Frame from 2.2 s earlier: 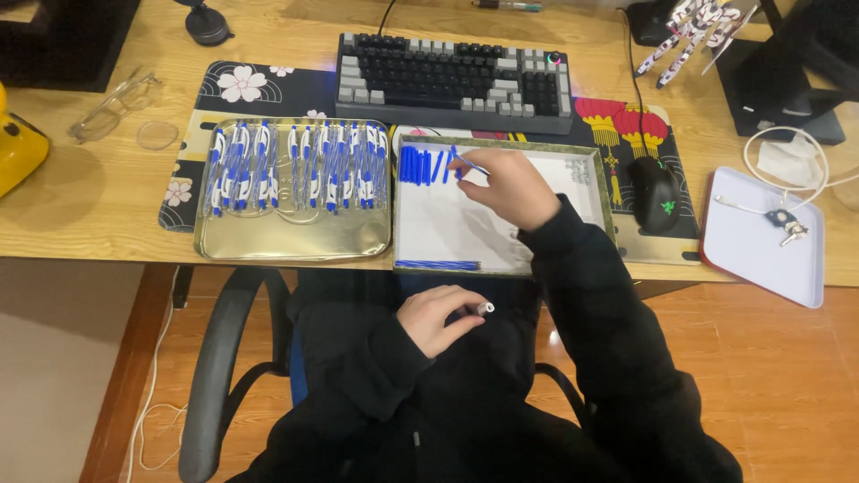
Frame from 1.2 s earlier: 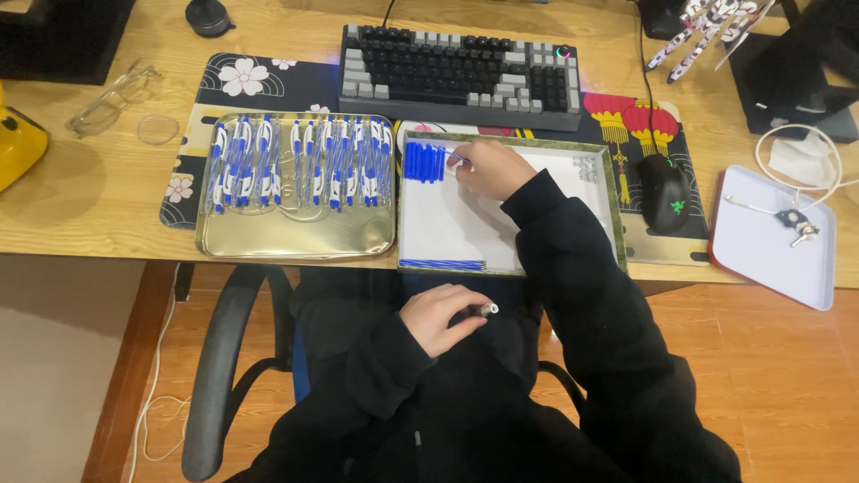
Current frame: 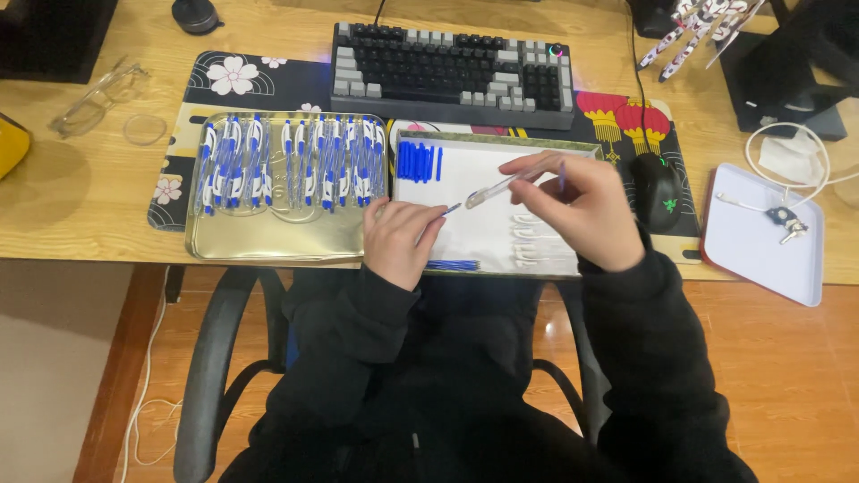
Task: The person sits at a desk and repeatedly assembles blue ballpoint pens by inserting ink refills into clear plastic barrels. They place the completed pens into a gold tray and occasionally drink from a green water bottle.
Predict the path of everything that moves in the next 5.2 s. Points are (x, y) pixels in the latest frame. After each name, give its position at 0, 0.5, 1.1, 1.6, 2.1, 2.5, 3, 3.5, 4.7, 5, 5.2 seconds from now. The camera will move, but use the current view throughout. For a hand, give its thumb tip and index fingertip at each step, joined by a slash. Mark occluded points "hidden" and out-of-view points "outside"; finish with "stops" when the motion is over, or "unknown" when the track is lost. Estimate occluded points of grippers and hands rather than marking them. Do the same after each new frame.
blue ink refill: (561, 176) (468, 216) (589, 133) (583, 143) (584, 147) (565, 195) (561, 222) (566, 210) (554, 294) (505, 313) (503, 311)
clear pen barrel with white clip: (497, 189) (457, 197) (582, 124) (584, 140) (580, 143) (561, 199) (552, 226) (555, 217) stops
clear pen barrel with white clip: (310, 162) (310, 162) (310, 162) (310, 162) (310, 162) (310, 162) (310, 162) (303, 159) (390, 269) (445, 272) (448, 271)
blue ink refill: (450, 209) (439, 211) (457, 260) (461, 261) (458, 258) (449, 255) (446, 255) (435, 256) hidden hidden hidden
left hand: (443, 221)/(445, 210) (436, 220)/(439, 211) (453, 250)/(441, 239) (449, 265)/(432, 263) (443, 266)/(431, 261) (440, 273)/(437, 262) (430, 269)/(429, 257) (329, 202)/(322, 193) (371, 250)/(361, 235) (429, 264)/(425, 245) (448, 276)/(441, 251)
right hand: (513, 185)/(513, 189) (447, 213)/(443, 205) (570, 150)/(583, 148) (590, 162)/(597, 159) (588, 164)/(598, 167) (567, 213)/(559, 195) (565, 249)/(563, 237) (554, 220)/(550, 212) (534, 286)/(526, 289) (479, 298)/(469, 284) (472, 295)/(462, 285)

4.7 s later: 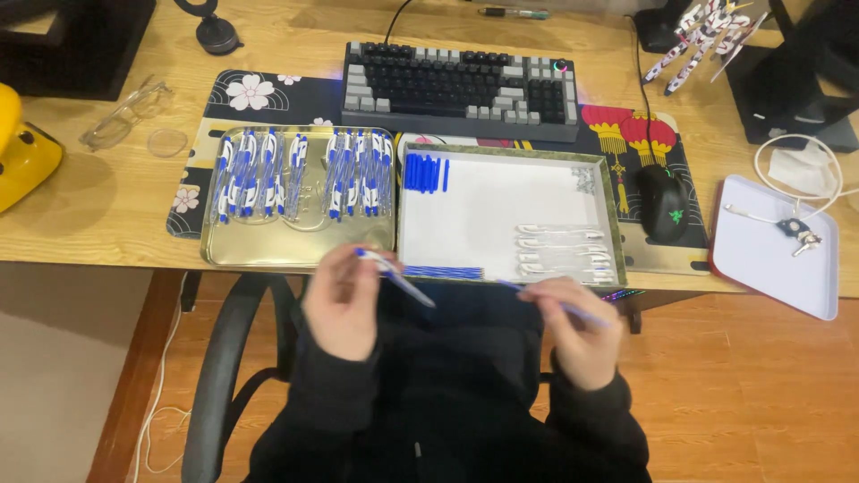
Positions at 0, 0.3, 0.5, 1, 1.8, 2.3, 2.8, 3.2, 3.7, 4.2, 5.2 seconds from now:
blue ink refill: (557, 303) (508, 322) (506, 320) (538, 293) (505, 214) (469, 186) (477, 202) (513, 317) hidden hidden (587, 214)
clear pen barrel with white clip: (396, 278) (450, 281) (453, 280) (470, 303) (475, 321) (479, 315) (477, 309) (487, 336) (452, 322) (479, 302) (502, 196)
blue pen plunger: hidden hidden hidden hidden (495, 209) (451, 169) stops
left hand: (378, 259)/(369, 244) (434, 273)/(431, 255) (453, 285)/(446, 261) (474, 308)/(474, 296) (482, 326)/(484, 315) (482, 325)/(486, 314) (478, 320)/(483, 310) (488, 345)/(497, 334) (471, 325)/(450, 332) (491, 327)/(481, 323) (476, 216)/(475, 203)
right hand: (537, 295)/(529, 299) (482, 306)/(472, 293) (476, 303)/(466, 294) (540, 282)/(512, 295) (480, 215)/(473, 202) (478, 191)/(468, 182) (476, 206)/(462, 193) (492, 311)/(478, 309) (518, 316)/(512, 304) (490, 339)/(483, 329) (539, 200)/(539, 186)

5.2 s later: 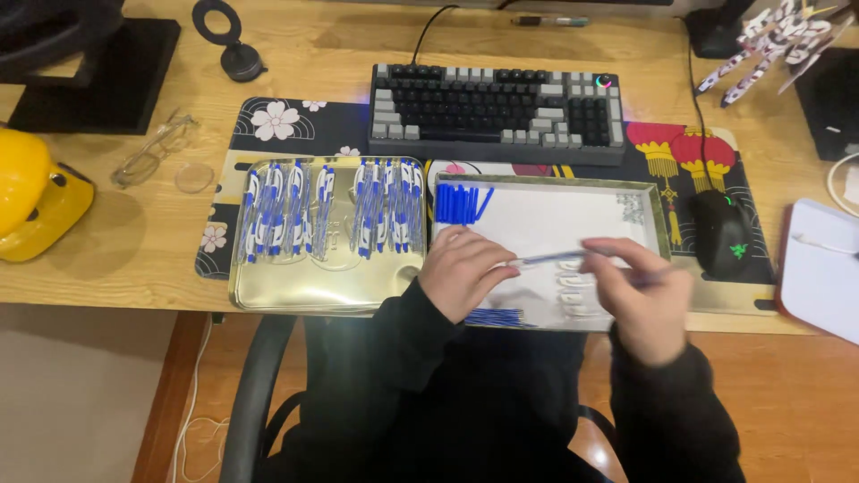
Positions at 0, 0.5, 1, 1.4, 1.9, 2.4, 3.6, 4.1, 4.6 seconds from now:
blue ink refill: (647, 278) (624, 212) (612, 206) (606, 202) (629, 188) (629, 241) (607, 261) (603, 259) (630, 260)
clear pen barrel with white clip: (548, 258) (531, 223) (573, 203) (602, 189) (632, 187) (617, 229) (591, 277) (599, 269) (597, 264)
blue ink refill: hidden (497, 243) (490, 234) (504, 269) (497, 304) (477, 303) (477, 303) hidden hidden
left hand: (515, 271)/(514, 256) (505, 260)/(502, 241) (487, 248)/(484, 245) (485, 275)/(484, 269) (504, 332)/(485, 303) (479, 333)/(470, 304) (477, 332)/(476, 327) (474, 332)/(475, 333) (501, 398)/(513, 387)
right hand: (588, 258)/(589, 242) (556, 210)/(556, 195) (541, 229)/(534, 209) (585, 207)/(587, 194) (632, 204)/(645, 193) (617, 249)/(622, 258) (597, 281)/(589, 274) (599, 278)/(603, 275) (617, 269)/(602, 262)

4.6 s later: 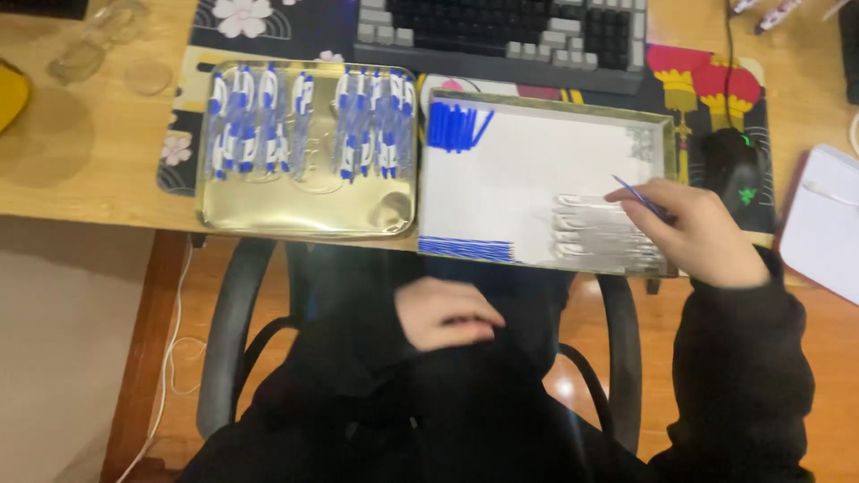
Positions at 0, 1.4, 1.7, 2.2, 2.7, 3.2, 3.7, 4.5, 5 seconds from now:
blue ink refill: (642, 197) (553, 284) (597, 303) (575, 350) (559, 339) (590, 314) (533, 237) (464, 144) (546, 181)
clear pen barrel with white clip: hidden (535, 287) (523, 285) (497, 293) (494, 288) (511, 314) (524, 338) (539, 345) (522, 328)
blue pen plunger: hidden hidden hidden hidden hidden hidden (542, 327) (459, 137) (473, 132)
left hand: (487, 334)/(501, 324) (515, 299)/(535, 302) (517, 298)/(510, 278) (499, 296)/(497, 282) (501, 297)/(497, 286) (522, 325)/(517, 308) (531, 348)/(520, 332) (534, 354)/(540, 341) (522, 342)/(537, 313)
right hand: (625, 206)/(609, 199) (522, 302)/(515, 273) (577, 298)/(536, 275) (528, 315)/(519, 309) (512, 313)/(507, 298) (564, 307)/(526, 307) (539, 341)/(535, 330) (459, 151)/(450, 135) (515, 189)/(506, 166)

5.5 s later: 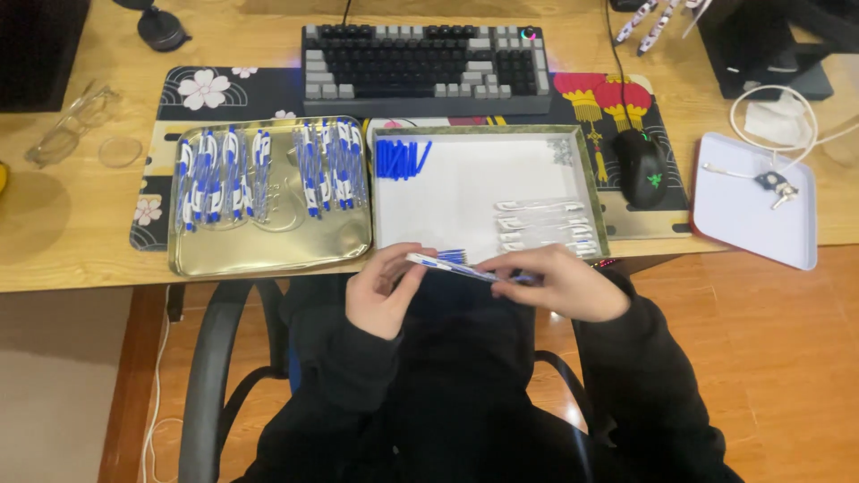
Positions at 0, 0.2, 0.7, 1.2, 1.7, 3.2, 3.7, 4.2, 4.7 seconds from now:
blue ink refill: (521, 279) (550, 231) (550, 176) (450, 229) (579, 149) (550, 173) (515, 168) (555, 162) (568, 190)
clear pen barrel with white clip: (454, 267) (480, 234) (487, 178) (436, 209) (572, 125) (521, 200) (485, 175) (516, 177) (528, 203)
blue ink refill: hidden hidden (412, 228) (392, 238) (434, 249) (436, 246) stops
left hand: (426, 269)/(419, 244) (436, 250)/(433, 236) (421, 234)/(423, 220) (413, 233)/(415, 220) (442, 260)/(428, 239) (437, 269)/(426, 255) unknown
right hand: (497, 292)/(480, 269) (498, 241)/(492, 219) (490, 178)/(490, 169) (418, 227)/(431, 237) (544, 155)/(542, 145) (544, 192)/(535, 183) (509, 189)/(518, 174) (546, 183)/(550, 179) (562, 204)/(562, 200)

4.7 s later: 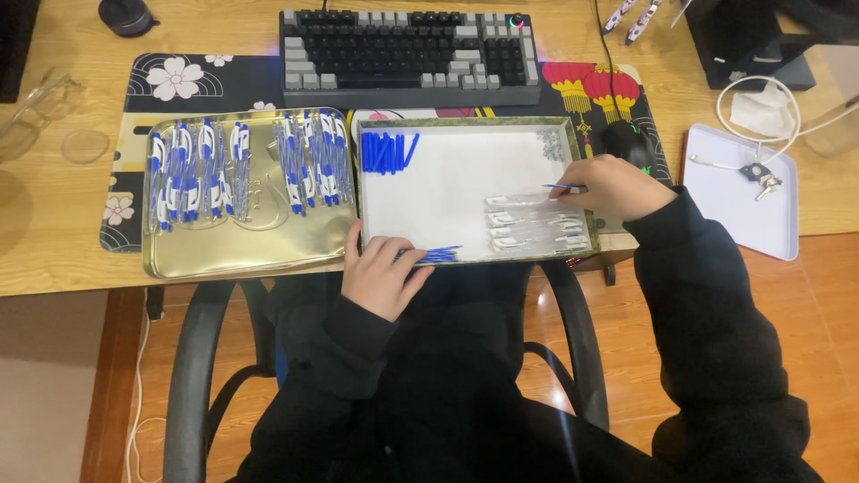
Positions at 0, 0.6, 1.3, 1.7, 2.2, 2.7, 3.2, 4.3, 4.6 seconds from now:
blue ink refill: (564, 186) (564, 182) (552, 183) (563, 177) (566, 255) (503, 322) (512, 303) (496, 226) (392, 148)
clear pen barrel with white clip: hidden (288, 163) (287, 161) (285, 172) (297, 237) (428, 274) (439, 290) (458, 280) (447, 292)
blue pen plunger: hidden hidden hidden hidden hidden hidden hidden (468, 221) (381, 148)
blue ink refill: (438, 248) (436, 247) (420, 251) stops
left hand: (432, 269)/(420, 255) (431, 270)/(420, 253) (301, 199)/(294, 185) (282, 200)/(272, 183) (270, 247)/(270, 238) (418, 265)/(422, 251) (449, 288)/(444, 267) (469, 295)/(471, 277) (464, 301)/(465, 283)
right hand: (558, 202)/(557, 197) (557, 196)/(555, 192) (541, 194)/(542, 187) (549, 185)/(547, 175) (567, 240)/(535, 228) (481, 307)/(458, 291) (488, 293)/(458, 293) (483, 224)/(472, 221) (385, 162)/(379, 149)

